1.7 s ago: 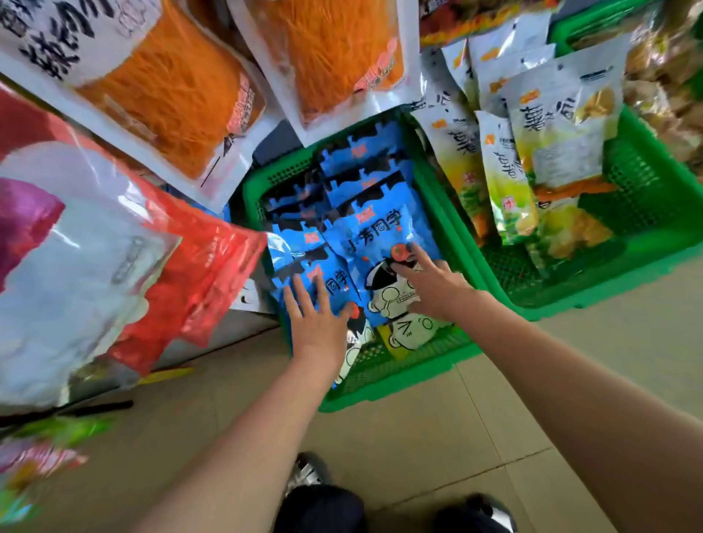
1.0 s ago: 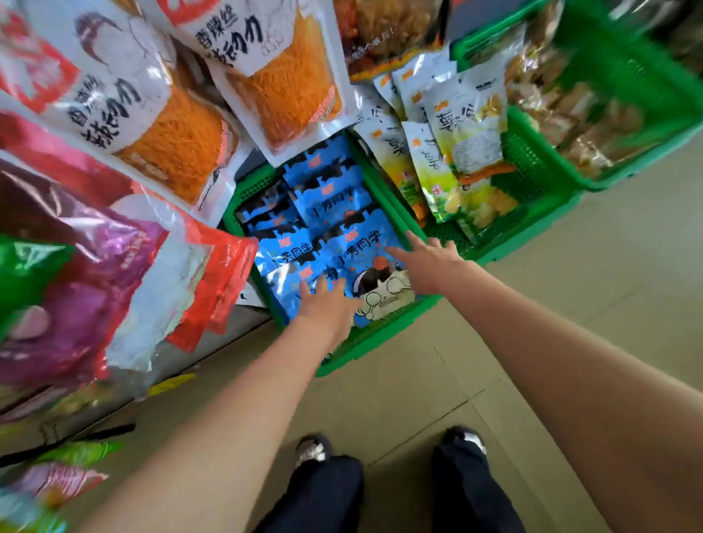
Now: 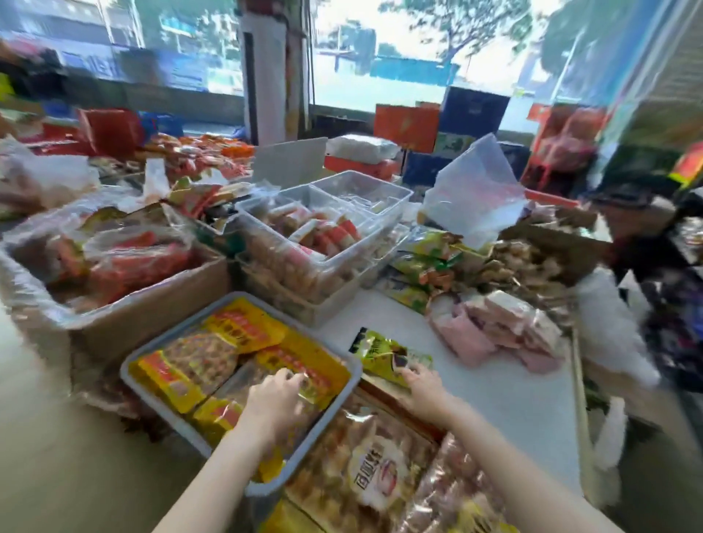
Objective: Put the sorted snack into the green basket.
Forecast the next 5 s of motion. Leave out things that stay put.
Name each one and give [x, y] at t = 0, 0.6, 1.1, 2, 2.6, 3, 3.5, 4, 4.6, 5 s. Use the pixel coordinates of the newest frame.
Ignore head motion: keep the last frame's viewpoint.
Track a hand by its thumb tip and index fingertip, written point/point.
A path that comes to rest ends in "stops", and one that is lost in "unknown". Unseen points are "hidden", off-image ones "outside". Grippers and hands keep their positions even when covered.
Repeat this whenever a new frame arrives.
yellow snack packet with black trim: [389, 356] [391, 351] [364, 326] outside outside outside outside hidden hidden hidden
left hand: [299, 393]/[303, 371] [321, 380]/[324, 370] [379, 342]/[357, 342] outside outside outside outside outside [549, 408]/[539, 399] [506, 364]/[501, 358]
right hand: [396, 397]/[391, 367] [381, 378]/[384, 344] [365, 351]/[374, 324] outside outside outside outside outside [625, 405]/[609, 387] [557, 330]/[553, 313]

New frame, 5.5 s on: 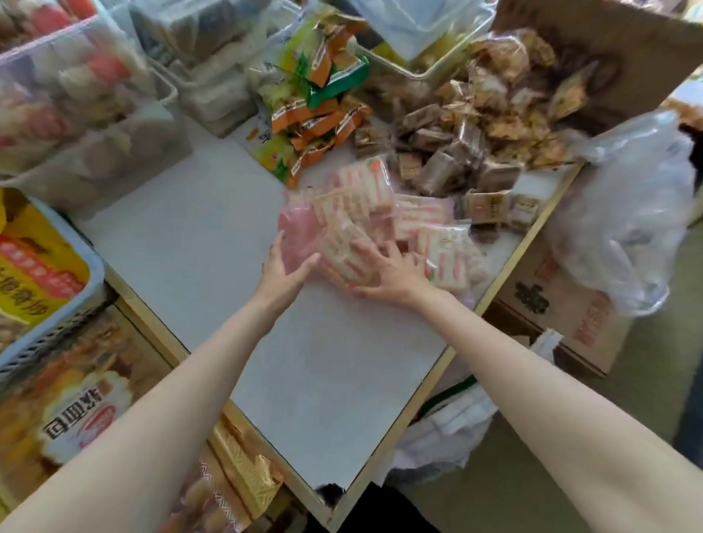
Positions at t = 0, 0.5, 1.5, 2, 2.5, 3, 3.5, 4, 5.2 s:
bunch of pink cake packets: [324, 240] [334, 266] [308, 365] [331, 276] [333, 273] [294, 236] [308, 244] [150, 333] outside
bunch of pink cake packets: [442, 255] [423, 270] [377, 332] [417, 265] [370, 202] [383, 207] [379, 219] [257, 269] outside
left hand: [326, 255]/[286, 227] [345, 344]/[354, 275] [313, 362]/[265, 340] [327, 278]/[289, 223] [346, 281]/[293, 228] [313, 246]/[278, 221] [325, 251]/[267, 204] [198, 333]/[112, 269] outside
right hand: [351, 288]/[353, 240] [403, 279]/[452, 224] [352, 331]/[394, 316] [403, 267]/[455, 199] [356, 201]/[363, 187] [365, 213]/[395, 161] [361, 235]/[382, 185] [249, 301]/[258, 242] outside

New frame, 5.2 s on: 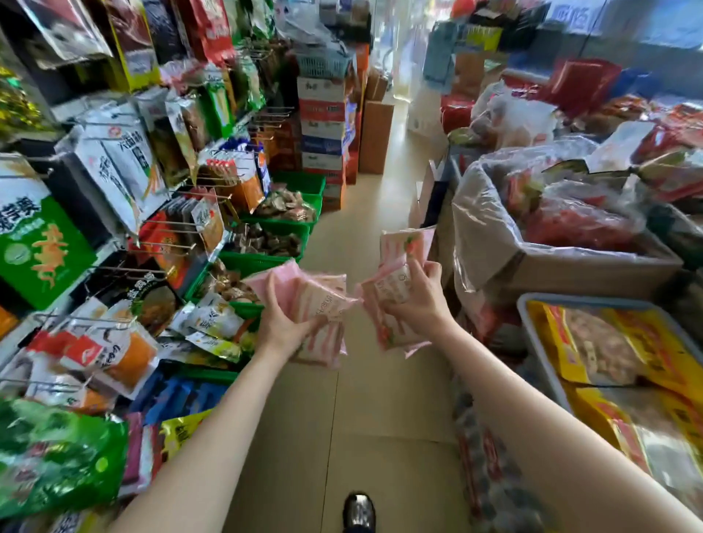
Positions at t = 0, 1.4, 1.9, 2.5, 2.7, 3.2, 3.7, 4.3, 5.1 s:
bunch of pink cake packets: [308, 311] [302, 143] [293, 172] [298, 166] [305, 144] hidden hidden hidden hidden
bunch of pink cake packets: [398, 291] [324, 137] [310, 171] [312, 173] hidden hidden hidden hidden hidden
left hand: [333, 317]/[271, 271] [307, 157]/[294, 135] [296, 175]/[285, 161] [305, 169]/[304, 169] [327, 144]/[327, 145] [445, 132]/[449, 136] [631, 291]/[656, 304] outside outside
right hand: [377, 303]/[404, 248] [321, 151]/[324, 134] [306, 177]/[312, 170] [326, 164]/[327, 159] [348, 140]/[351, 136] [488, 109]/[502, 116] [668, 374]/[702, 399] outside unknown

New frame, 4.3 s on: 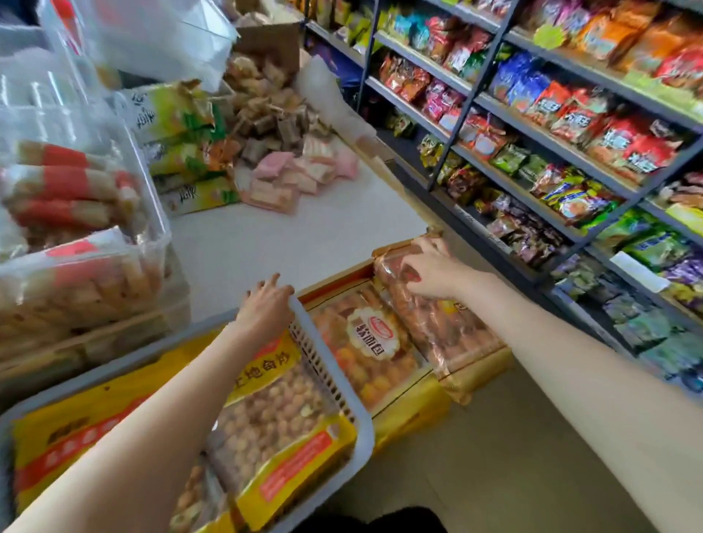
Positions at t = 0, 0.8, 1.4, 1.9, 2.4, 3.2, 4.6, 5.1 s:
bunch of pink cake packets: [297, 179] [297, 179] [297, 179] [317, 240] [329, 257] [326, 257] [297, 257] [248, 246]
bunch of pink cake packets: [321, 152] [321, 152] [321, 152] [333, 185] [328, 209] [342, 194] [284, 181] [288, 188]
left hand: [284, 303]/[293, 285] [379, 238]/[365, 230] [367, 206]/[349, 204] [345, 202]/[322, 200] [368, 224]/[340, 220] [359, 226]/[335, 234] [326, 216]/[291, 223] [289, 206]/[237, 192]
right hand: [412, 281]/[406, 273] [446, 195]/[430, 178] [370, 173]/[347, 154] [365, 199]/[337, 190] [343, 207]/[324, 186] [359, 182]/[348, 178] [300, 180]/[279, 174] [307, 185]/[278, 175]

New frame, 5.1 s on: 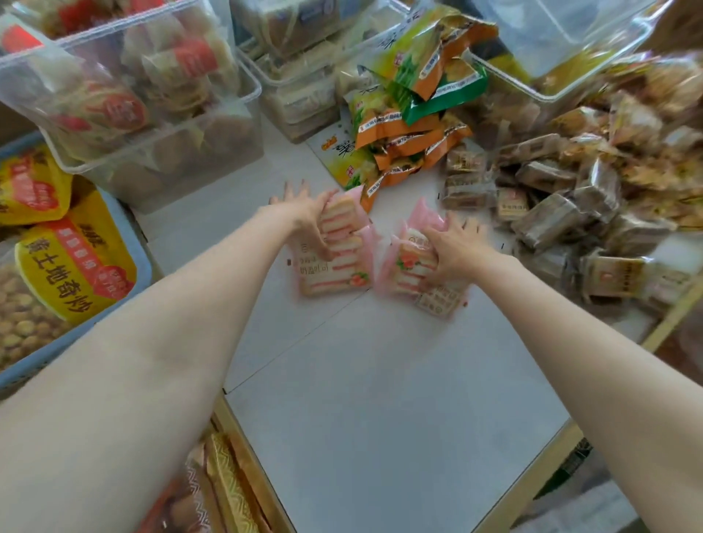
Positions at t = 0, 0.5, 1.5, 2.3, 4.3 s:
bunch of pink cake packets: [335, 247] [349, 262] outside outside outside
bunch of pink cake packets: [423, 262] [423, 265] outside outside outside
left hand: [333, 261]/[334, 186] [350, 277]/[331, 203] outside outside outside
right hand: [416, 286]/[420, 234] [418, 290]/[421, 235] outside outside outside

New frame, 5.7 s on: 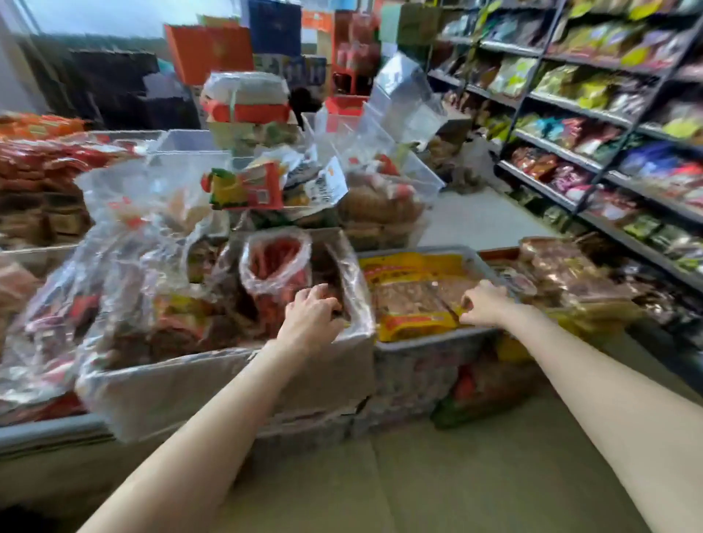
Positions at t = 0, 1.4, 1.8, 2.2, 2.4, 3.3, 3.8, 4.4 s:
bunch of brown wrapped snacks: hidden hidden hidden [514, 160] [514, 160] [514, 160] [501, 172] [507, 168]
brown wrapped snack: hidden hidden hidden [466, 174] [466, 174] [474, 179] stops
left hand: [338, 318]/[341, 304] [588, 227]/[577, 227] [555, 206]/[531, 207] [539, 187]/[522, 177] [511, 193]/[494, 187] [497, 190]/[485, 180] [483, 191]/[481, 202] [489, 188]/[483, 196]
right hand: [460, 313]/[461, 303] [628, 214]/[619, 211] [592, 180]/[578, 176] [548, 170]/[533, 162] [513, 178]/[496, 167] [483, 177]/[466, 172] [489, 190]/[468, 187] [480, 183]/[476, 178]

